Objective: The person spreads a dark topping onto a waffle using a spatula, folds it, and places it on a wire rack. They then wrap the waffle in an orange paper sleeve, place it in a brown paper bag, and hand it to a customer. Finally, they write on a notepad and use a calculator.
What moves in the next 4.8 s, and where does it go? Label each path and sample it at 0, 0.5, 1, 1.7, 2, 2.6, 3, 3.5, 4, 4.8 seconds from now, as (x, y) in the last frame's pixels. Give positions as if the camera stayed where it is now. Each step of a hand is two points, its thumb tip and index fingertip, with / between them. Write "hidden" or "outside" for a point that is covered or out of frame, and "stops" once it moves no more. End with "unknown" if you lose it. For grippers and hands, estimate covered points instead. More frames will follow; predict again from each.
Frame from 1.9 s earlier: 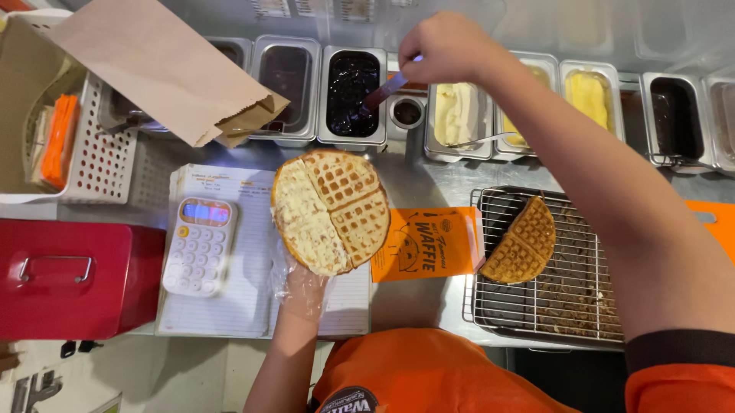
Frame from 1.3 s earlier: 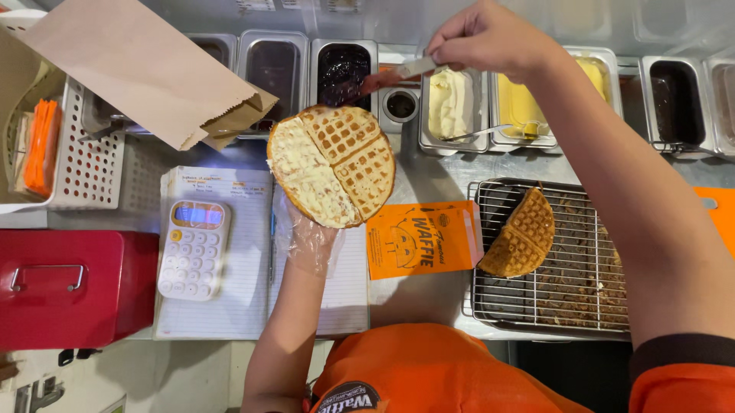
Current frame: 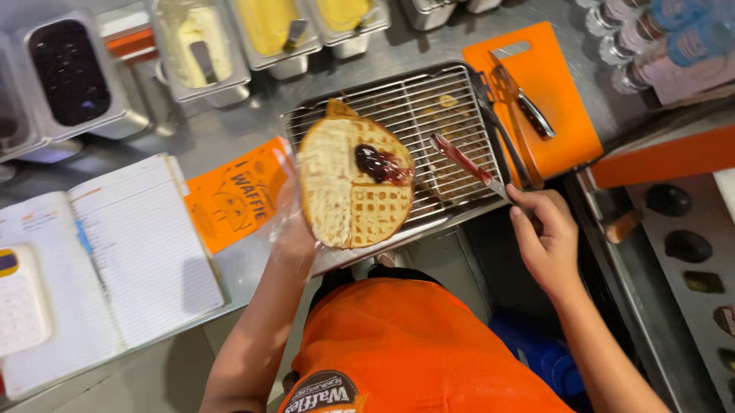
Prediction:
waffle with cream and dark jam: (355, 181) (421, 159) stops
metal spreading spatula: (471, 168) (495, 194) (494, 191) (486, 181) (490, 181) (506, 192) (492, 161) (477, 185) (499, 203) (491, 192)
left hand: (308, 170)/(333, 157) (435, 111)/(411, 115) (457, 221)/(464, 199) (454, 219)/(460, 197) (452, 217)/(460, 195) (448, 219)/(458, 197) (445, 222)/(458, 199) (444, 220)/(457, 200) (444, 219)/(451, 204) (346, 233)/(346, 220)
right hand: (515, 209)/(511, 193) (522, 232)/(526, 220) (517, 230)/(520, 221) (511, 210)/(513, 200) (513, 215)/(515, 205) (529, 234)/(530, 222) (512, 198)/(514, 188) (507, 219)/(506, 206) (528, 239)/(528, 225) (525, 222)/(514, 228)

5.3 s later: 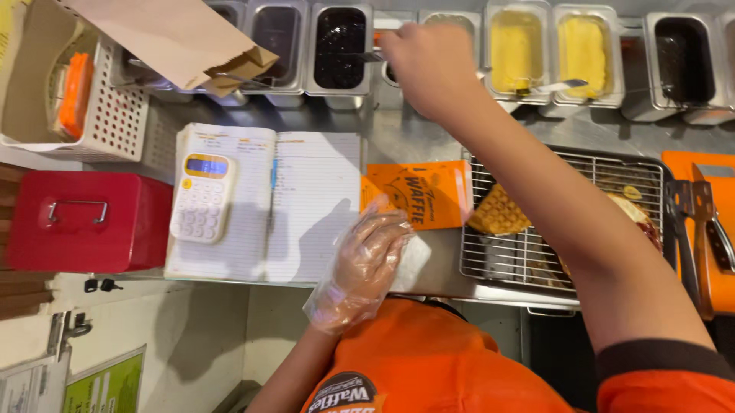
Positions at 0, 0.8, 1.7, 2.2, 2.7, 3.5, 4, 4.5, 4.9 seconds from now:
metal spreading spatula: (367, 56) (390, 45) (388, 26) (604, 134) (637, 305) (642, 316) (635, 314) (637, 311) (671, 324)
left hand: (402, 236)/(408, 228) (338, 211)/(341, 202) (338, 208)/(343, 202) (399, 210)/(402, 203) (597, 319)/(607, 316) (594, 308)/(616, 300) (595, 303)/(619, 297) (591, 302)/(617, 299) (588, 303)/(613, 300)
right hand: (401, 60)/(398, 52) (421, 24)/(426, 32) (431, 17)/(436, 29) (676, 199)/(658, 197) (649, 358)/(659, 350) (670, 365)/(674, 355) (659, 364)/(664, 352) (663, 366)/(673, 351) (688, 375)/(699, 366)

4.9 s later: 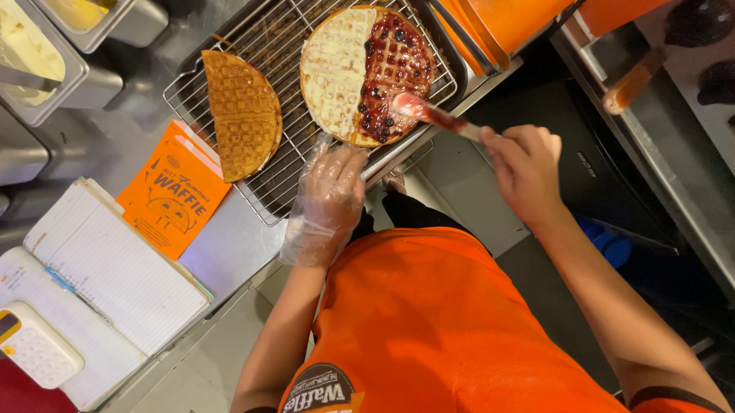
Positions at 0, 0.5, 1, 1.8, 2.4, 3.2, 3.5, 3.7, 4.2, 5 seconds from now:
waffle with cream and dark jam: (367, 76) (367, 76) (367, 76) (367, 76) (401, 86) (384, 90) stops
metal spreading spatula: (442, 119) (420, 147) (422, 149) (467, 132) (495, 124) (169, 56) outside hidden hidden hidden
left hand: (356, 173)/(363, 155) (355, 175)/(363, 156) (352, 175)/(361, 159) (311, 46)/(304, 88) (409, 100)/(406, 52) (354, 167)/(335, 114) (139, 304)/(130, 285) (84, 338)/(84, 318) (55, 299)/(138, 259) (423, 220)/(455, 191)
right hand: (489, 149)/(483, 137) (472, 171)/(462, 155) (476, 177)/(459, 159) (507, 163)/(502, 150) (531, 162)/(529, 151) (231, 93)/(210, 80) outside outside (159, 268)/(158, 253) (473, 219)/(485, 171)

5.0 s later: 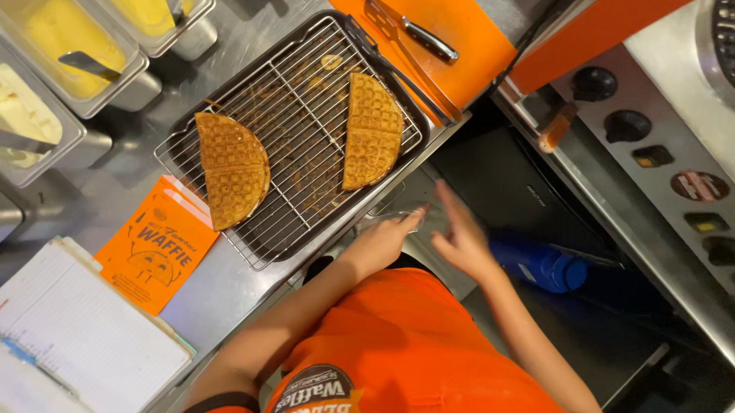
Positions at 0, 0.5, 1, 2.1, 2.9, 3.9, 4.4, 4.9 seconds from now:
folded golden-brown waffle: (233, 169) (233, 169) (233, 169) (233, 169) (233, 169) (233, 169) (233, 169) (203, 147)
orange paper waffle sleeve: (157, 244) (157, 244) (157, 244) (113, 227) (124, 272) outside outside outside
slotted metal tongs: (408, 67) (408, 67) (408, 67) (380, 25) (333, 183) (334, 224) (269, 183) (241, 174)
left hand: (398, 233)/(425, 205) (395, 208)/(384, 184) (305, 263)/(312, 252) (75, 223)/(61, 220) (128, 217)/(131, 191) outside outside outside
right hand: (441, 231)/(449, 188) (398, 178)/(404, 163) (428, 173)/(427, 173) (412, 61)/(418, 42) (366, 201)/(357, 183) (343, 253)/(340, 244) (277, 219)/(284, 210) (253, 204)/(260, 188)

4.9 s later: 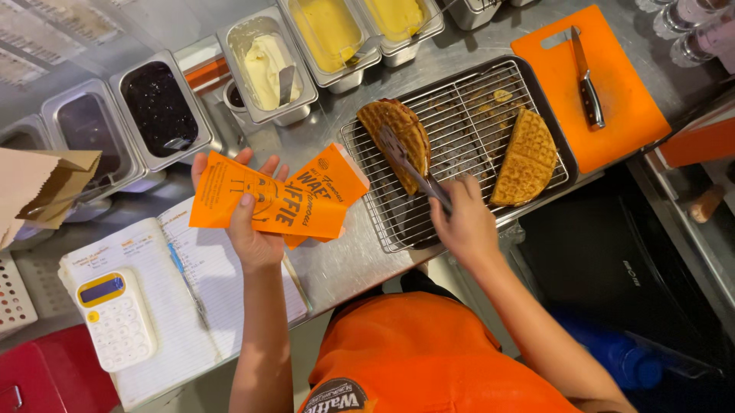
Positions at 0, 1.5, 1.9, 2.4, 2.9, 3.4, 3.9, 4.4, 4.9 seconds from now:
waffle with cream and dark jam: (526, 158) (526, 158) (526, 158) (526, 158) (507, 124) (484, 122) (492, 123) (488, 141) (471, 184)
orange paper waffle sleeve: (268, 202) (428, 226) (376, 193) (349, 202) stops
orange paper waffle sleeve: (328, 181) (328, 181) (328, 181) (328, 181) (317, 193) (309, 218) (359, 168) (369, 189) (362, 184)
slotted metal tongs: (416, 172) (495, 244) (554, 218) (558, 225) (526, 178) (515, 177) (523, 156) (526, 168) (499, 195)
left hand: (251, 196)/(201, 157) (396, 220)/(391, 185) (350, 198)/(335, 187) (319, 192)/(290, 157) (319, 193)/(299, 173) (297, 191)/(294, 186) (315, 151)/(326, 151) (422, 194)/(389, 177) (403, 189)/(400, 191)
right hand: (433, 199)/(444, 188) (496, 253)/(488, 247) (581, 246)/(572, 242) (567, 252)/(563, 250) (533, 202)/(540, 202) (526, 199)/(546, 180) (530, 173)/(543, 155) (538, 180)/(547, 163) (536, 214)/(539, 201)

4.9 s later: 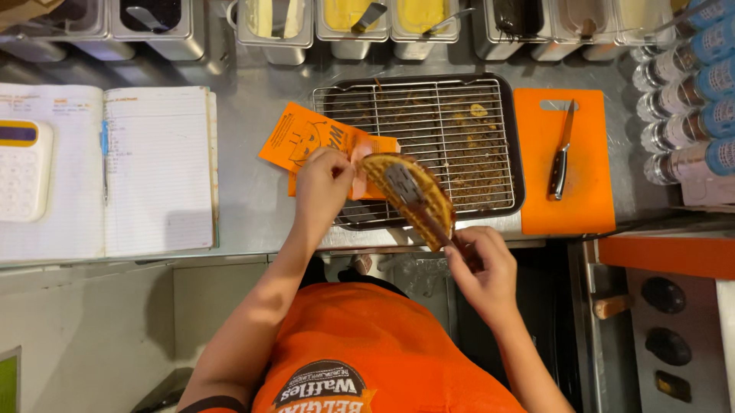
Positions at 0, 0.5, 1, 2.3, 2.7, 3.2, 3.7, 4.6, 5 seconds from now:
waffle with cream and dark jam: (411, 195) (403, 228) hidden hidden hidden hidden hidden hidden hidden
orange paper waffle sleeve: (312, 142) (353, 147) (363, 158) (368, 143) stops
slotted metal tongs: (431, 218) (411, 238) (422, 196) hidden hidden hidden hidden (398, 152) (398, 152)
left hand: (349, 168)/(346, 168) (400, 213)/(393, 208) (381, 179)/(364, 124) outside outside outside outside (16, 0)/outside outside
right hand: (450, 247)/(458, 237) (429, 250)/(431, 241) (447, 175)/(448, 185) unknown

